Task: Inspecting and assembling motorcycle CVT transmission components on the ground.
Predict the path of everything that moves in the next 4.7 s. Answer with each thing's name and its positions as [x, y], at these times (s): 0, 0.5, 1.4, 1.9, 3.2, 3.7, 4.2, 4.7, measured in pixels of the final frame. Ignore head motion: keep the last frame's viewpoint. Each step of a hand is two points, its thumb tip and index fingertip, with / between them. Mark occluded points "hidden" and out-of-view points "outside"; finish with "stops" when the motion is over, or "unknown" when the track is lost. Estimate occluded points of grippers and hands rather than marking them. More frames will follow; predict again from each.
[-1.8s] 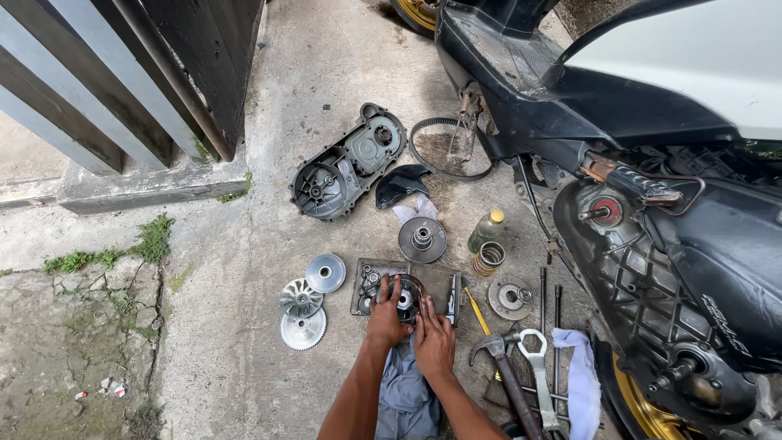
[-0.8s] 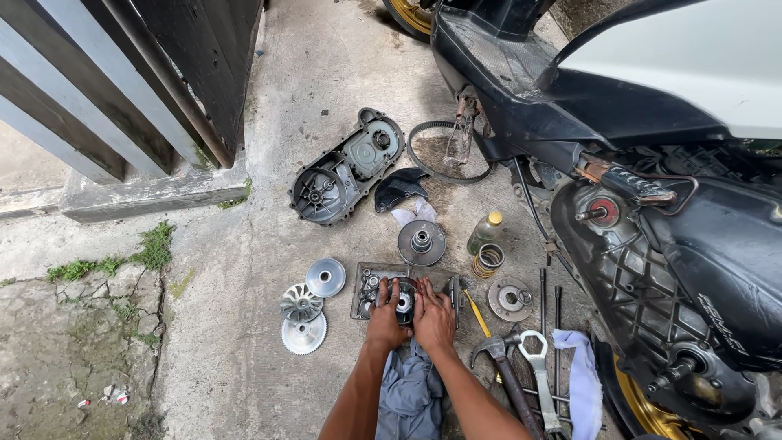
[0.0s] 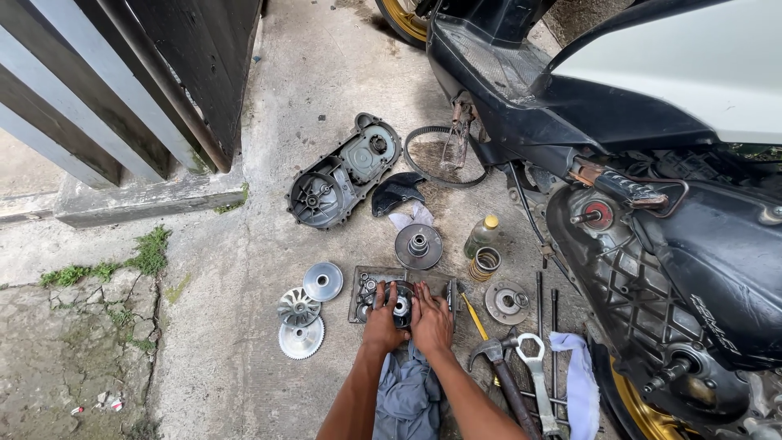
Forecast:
right hand: [414, 302]/[419, 285] [416, 315]/[421, 297] [415, 331]/[421, 309] [416, 314]/[422, 296] [413, 303]/[419, 287] [414, 315]/[419, 297] [413, 326]/[419, 307] [415, 316]/[419, 298]

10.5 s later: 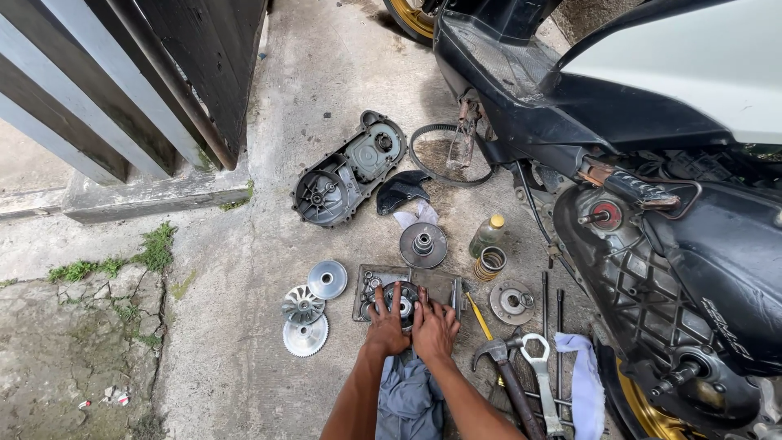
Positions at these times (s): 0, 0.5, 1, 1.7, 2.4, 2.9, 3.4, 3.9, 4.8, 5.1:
small reddish piece of sandpaper: [424, 295] [426, 298] [423, 315] [425, 300] [425, 299] [425, 297] [426, 306] [422, 314] [425, 296] [422, 308]
left hand: [399, 338]/[396, 283] [406, 338]/[397, 283] [408, 333]/[396, 283] [405, 334]/[396, 283] [410, 328]/[394, 283] [398, 336]/[395, 282] [410, 330]/[394, 282] [411, 327]/[393, 281] [405, 334]/[392, 282] [412, 321]/[392, 283]
right hand: [416, 308]/[421, 297] [420, 312]/[424, 297] [417, 330]/[422, 308] [418, 317]/[422, 300] [417, 311]/[423, 294] [418, 310]/[424, 293] [417, 320]/[424, 304] [413, 329]/[418, 310] [418, 307]/[421, 300] [413, 321]/[418, 311]

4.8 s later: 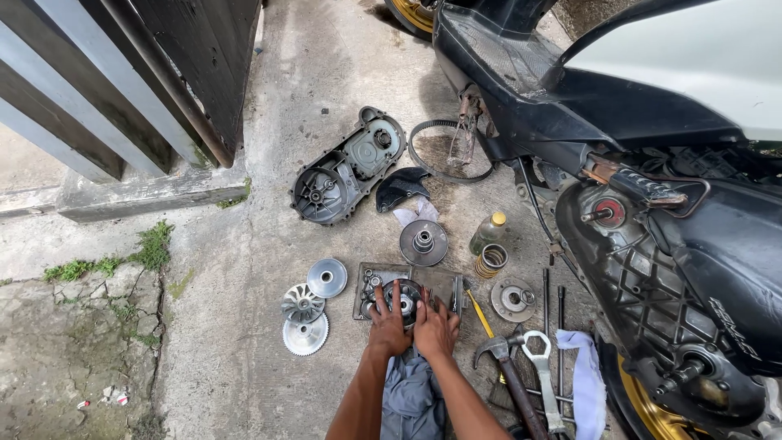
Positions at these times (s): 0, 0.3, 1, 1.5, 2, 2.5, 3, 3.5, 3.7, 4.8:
small reddish piece of sandpaper: [425, 295] [422, 307] [425, 308] [423, 307] [426, 296] [427, 294] [429, 310] [426, 311] [427, 296] [422, 287]
right hand: [419, 306]/[421, 299] [413, 321]/[418, 310] [417, 321]/[422, 303] [414, 323]/[419, 306] [420, 307]/[423, 295] [418, 306]/[424, 296] [420, 324]/[425, 309] [418, 326]/[423, 306] [420, 308]/[425, 292] [418, 299]/[421, 289]

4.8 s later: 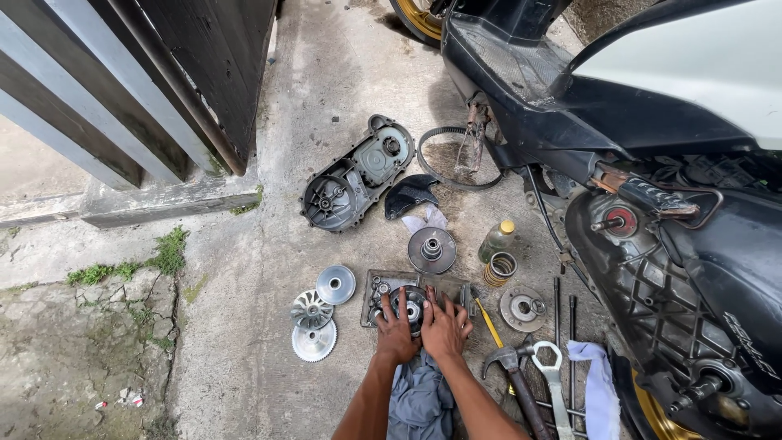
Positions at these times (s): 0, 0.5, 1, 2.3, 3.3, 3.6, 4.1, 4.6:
small reddish piece of sandpaper: [430, 293] [434, 304] [435, 319] [434, 299] [435, 308] [431, 292] [433, 313] [435, 311]
left hand: [412, 342]/[398, 289] [423, 328]/[400, 287] [425, 336]/[401, 288] [418, 336]/[400, 288] [419, 338]/[401, 288] [416, 342]/[401, 289] [424, 333]/[400, 287] [427, 331]/[400, 287]
right hand: [426, 306]/[429, 296] [425, 319]/[430, 299] [427, 336]/[432, 315] [424, 314]/[431, 294] [428, 323]/[431, 302] [426, 308]/[429, 291] [426, 328]/[430, 306] [427, 327]/[432, 306]

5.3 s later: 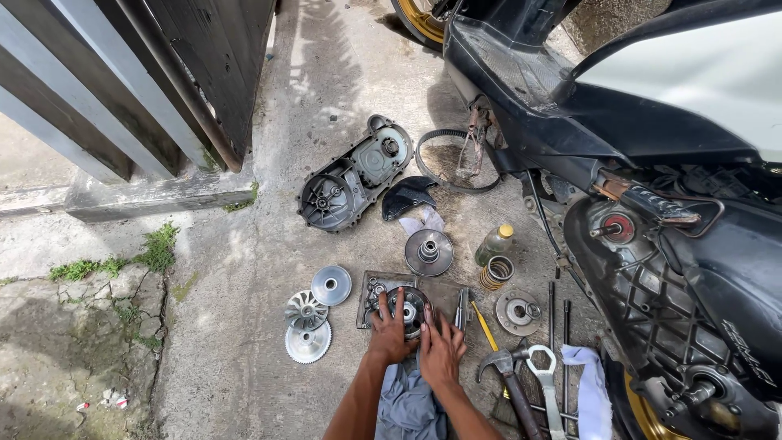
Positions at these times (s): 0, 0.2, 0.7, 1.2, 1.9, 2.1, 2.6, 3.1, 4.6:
small reddish piece of sandpaper: [429, 313] [428, 300] [427, 298] [430, 317] [449, 291] [444, 295] [433, 307] [430, 322] [444, 290]
left hand: [416, 338]/[398, 289] [412, 343]/[399, 290] [411, 345]/[398, 290] [414, 344]/[400, 290] [414, 346]/[400, 290] [414, 346]/[400, 290] [412, 347]/[400, 289] [416, 340]/[399, 290] [410, 295]/[386, 276]
right hand: [422, 329]/[425, 306] [423, 315]/[425, 296] [423, 312]/[425, 293] [422, 333]/[428, 314] [442, 298]/[445, 286] [446, 326]/[459, 319] [424, 323]/[430, 310] [420, 340]/[425, 323] [435, 291]/[437, 289]

